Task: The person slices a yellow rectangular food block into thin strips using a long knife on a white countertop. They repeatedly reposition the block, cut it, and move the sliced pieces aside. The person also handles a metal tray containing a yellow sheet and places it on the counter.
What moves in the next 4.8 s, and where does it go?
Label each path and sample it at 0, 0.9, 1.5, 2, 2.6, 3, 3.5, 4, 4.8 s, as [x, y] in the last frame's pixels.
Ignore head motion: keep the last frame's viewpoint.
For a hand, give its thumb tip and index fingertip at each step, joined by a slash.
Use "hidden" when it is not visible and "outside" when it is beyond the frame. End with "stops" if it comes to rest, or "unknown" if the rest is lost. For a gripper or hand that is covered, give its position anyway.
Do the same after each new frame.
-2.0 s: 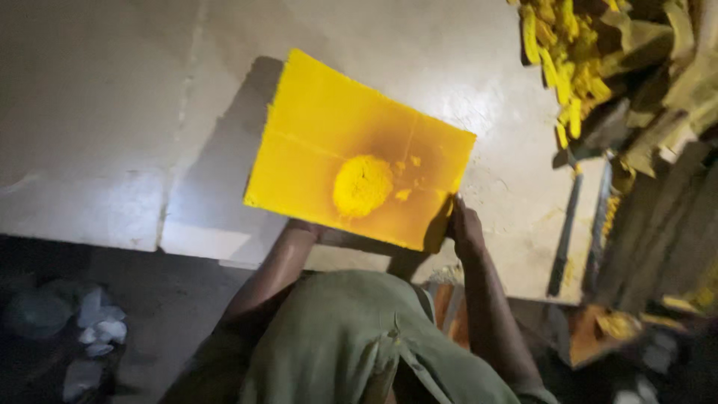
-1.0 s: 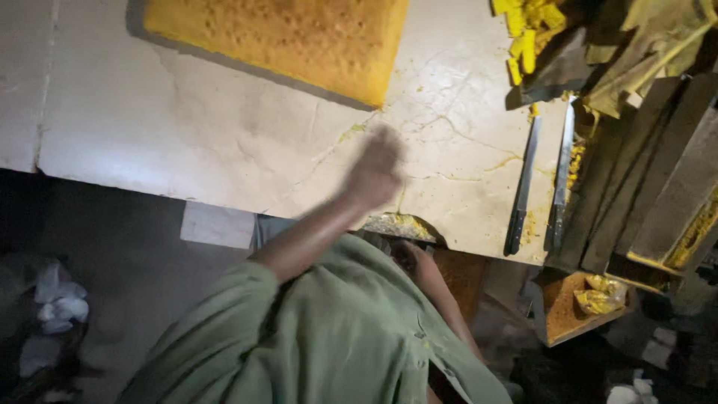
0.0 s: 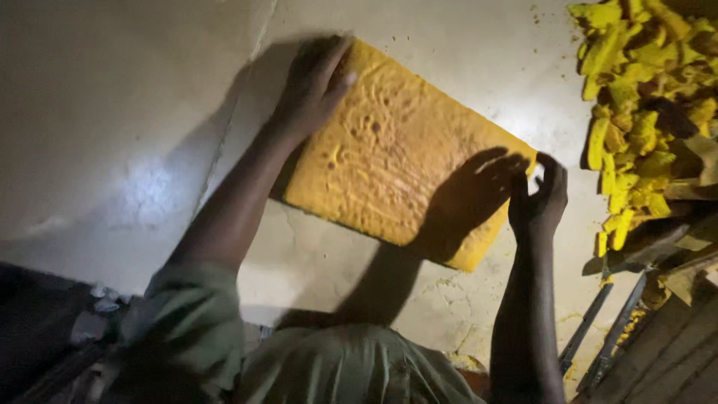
yellow rectangular cake slab: [404, 157] [381, 261] [387, 262] stops
long knife with black handle: [586, 325] [586, 325] [548, 334] [415, 240] [412, 234] [410, 241] [360, 326] [385, 253] [373, 196]
left hand: [349, 76]/[347, 40] [321, 238]/[313, 207] [275, 255]/[253, 214] [289, 286]/[292, 234] [340, 310]/[367, 277] [343, 315]/[373, 281] [347, 334]/[381, 298] [304, 310]/[318, 267] [292, 300]/[301, 255]
right hand: [518, 173]/[540, 157] [546, 309]/[573, 303] [510, 358]/[523, 354] [380, 290]/[401, 280] [373, 280]/[399, 274] [373, 277]/[408, 265] [335, 373]/[364, 349] [347, 312]/[372, 300] [334, 247]/[367, 232]

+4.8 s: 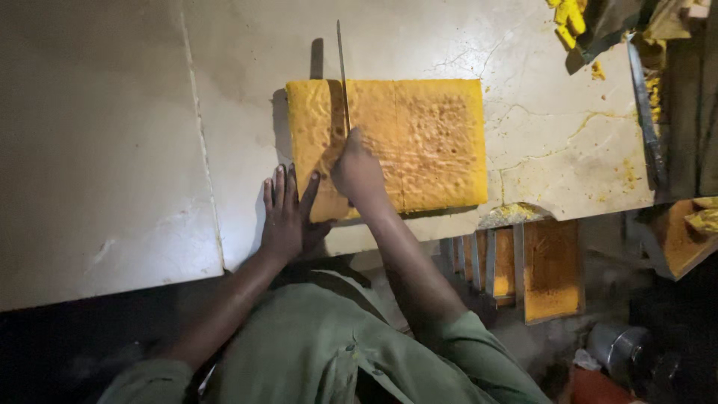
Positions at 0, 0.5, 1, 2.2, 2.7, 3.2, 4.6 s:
yellow rectangular cake slab: [388, 147] [388, 147] [388, 147] [388, 147] [388, 147] [387, 152] [560, 88]
long knife with black handle: [346, 101] [356, 217] [379, 208] [461, 157] [456, 229] [486, 217] [238, 19]
left hand: [332, 221]/[315, 171] [345, 223]/[322, 165] [343, 221]/[316, 166] [439, 206]/[438, 168] [442, 210]/[443, 168] [318, 163]/[305, 120] [246, 212]/[217, 205]
right hand: [338, 154]/[356, 128] [346, 233]/[360, 204] [382, 260]/[389, 238] [439, 183]/[451, 160] [444, 251]/[454, 229] [451, 261]/[465, 253] [291, 37]/[288, 33]

